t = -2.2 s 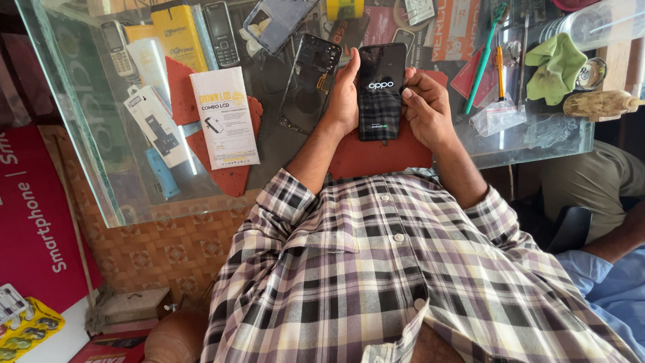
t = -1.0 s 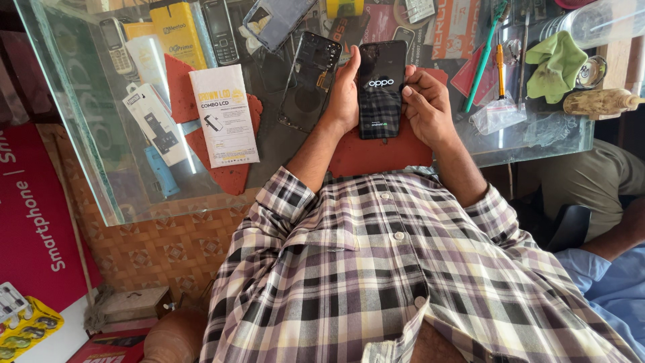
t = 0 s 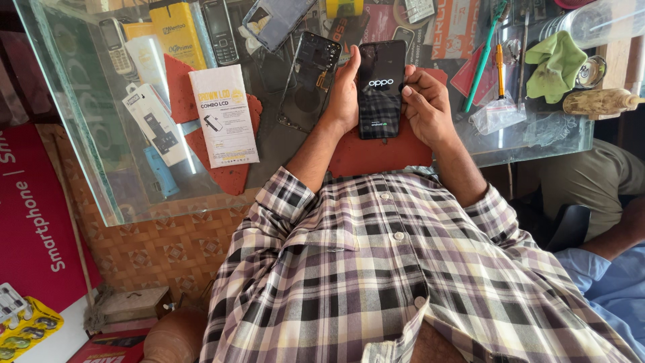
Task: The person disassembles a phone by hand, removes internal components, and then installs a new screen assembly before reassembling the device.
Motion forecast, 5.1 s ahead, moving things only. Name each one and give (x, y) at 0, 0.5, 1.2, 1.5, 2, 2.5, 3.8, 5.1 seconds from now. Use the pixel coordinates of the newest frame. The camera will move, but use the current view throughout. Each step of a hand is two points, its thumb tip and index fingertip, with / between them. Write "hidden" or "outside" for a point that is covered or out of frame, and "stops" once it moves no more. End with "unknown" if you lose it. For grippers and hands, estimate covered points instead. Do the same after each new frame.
right hand: (406, 86)/(402, 82) (422, 80)/(402, 80) (421, 80)/(403, 80) (421, 80)/(402, 78) (421, 78)/(406, 79) (419, 82)/(406, 87) (405, 89)/(403, 89) (413, 86)/(410, 91)

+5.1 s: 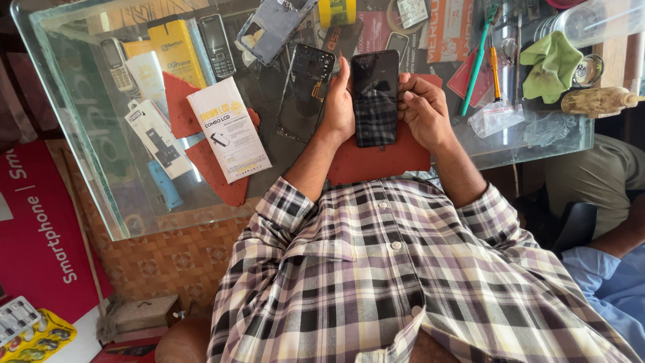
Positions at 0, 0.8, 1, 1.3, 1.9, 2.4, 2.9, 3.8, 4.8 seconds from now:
black Oppo smartphone: (375, 99) (375, 97) (381, 96) (398, 103) (398, 111) (397, 111) (398, 112) stops
left hand: (341, 57)/(382, 62) (344, 57)/(384, 63) (338, 61)/(388, 47) (368, 89)/(393, 46) (390, 103)/(398, 51) (388, 101)/(395, 55) (389, 106)/(395, 57) (389, 109)/(394, 55) (395, 110)/(399, 54)
right hand: (408, 93)/(405, 97) (403, 92)/(403, 95) (398, 96)/(399, 81) (407, 94)/(398, 77) (403, 99)/(391, 78) (399, 99)/(388, 80) (401, 101)/(390, 81) stops

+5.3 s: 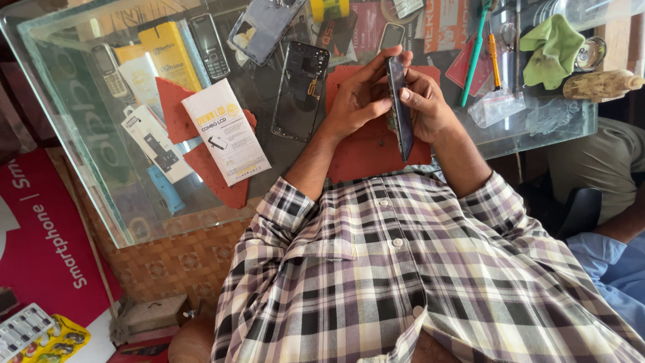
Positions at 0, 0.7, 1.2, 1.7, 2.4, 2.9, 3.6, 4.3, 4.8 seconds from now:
black Oppo smartphone: (399, 108) (397, 107) (384, 85) (384, 88) (383, 85) (383, 87) (383, 89) stops
left hand: (388, 101)/(395, 48) (388, 98)/(395, 47) (354, 62)/(383, 56) (354, 60)/(373, 65) (351, 62)/(371, 61) (351, 63)/(367, 57) (352, 59)/(373, 63) stops
right hand: (404, 90)/(389, 77) (400, 88)/(387, 76) (394, 89)/(400, 57) (388, 78)/(399, 62) (386, 82)/(398, 60) (385, 86)/(400, 62) (385, 85)/(398, 62) (384, 88)/(395, 70) (389, 84)/(396, 70)

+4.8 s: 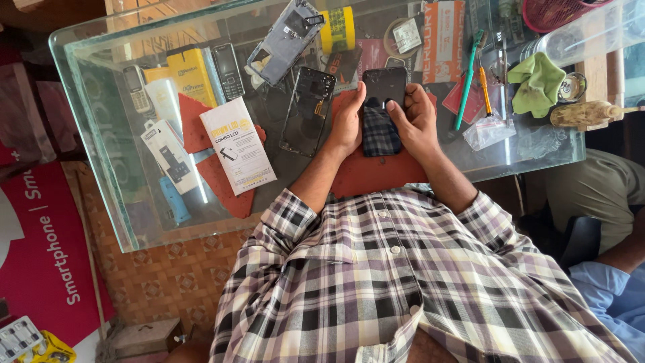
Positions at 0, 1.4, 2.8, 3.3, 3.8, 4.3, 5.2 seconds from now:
left hand: (357, 84)/(378, 82) (379, 110)/(386, 95) (349, 86)/(377, 83) (353, 85)/(384, 89) (354, 79)/(377, 80) (344, 75)/(387, 74) (353, 77)/(384, 80)
right hand: (389, 102)/(395, 91) (397, 110)/(403, 88) (385, 103)/(396, 94) (410, 85)/(408, 105) (441, 92)/(430, 82) (419, 91)/(415, 86) (415, 91)/(412, 88)

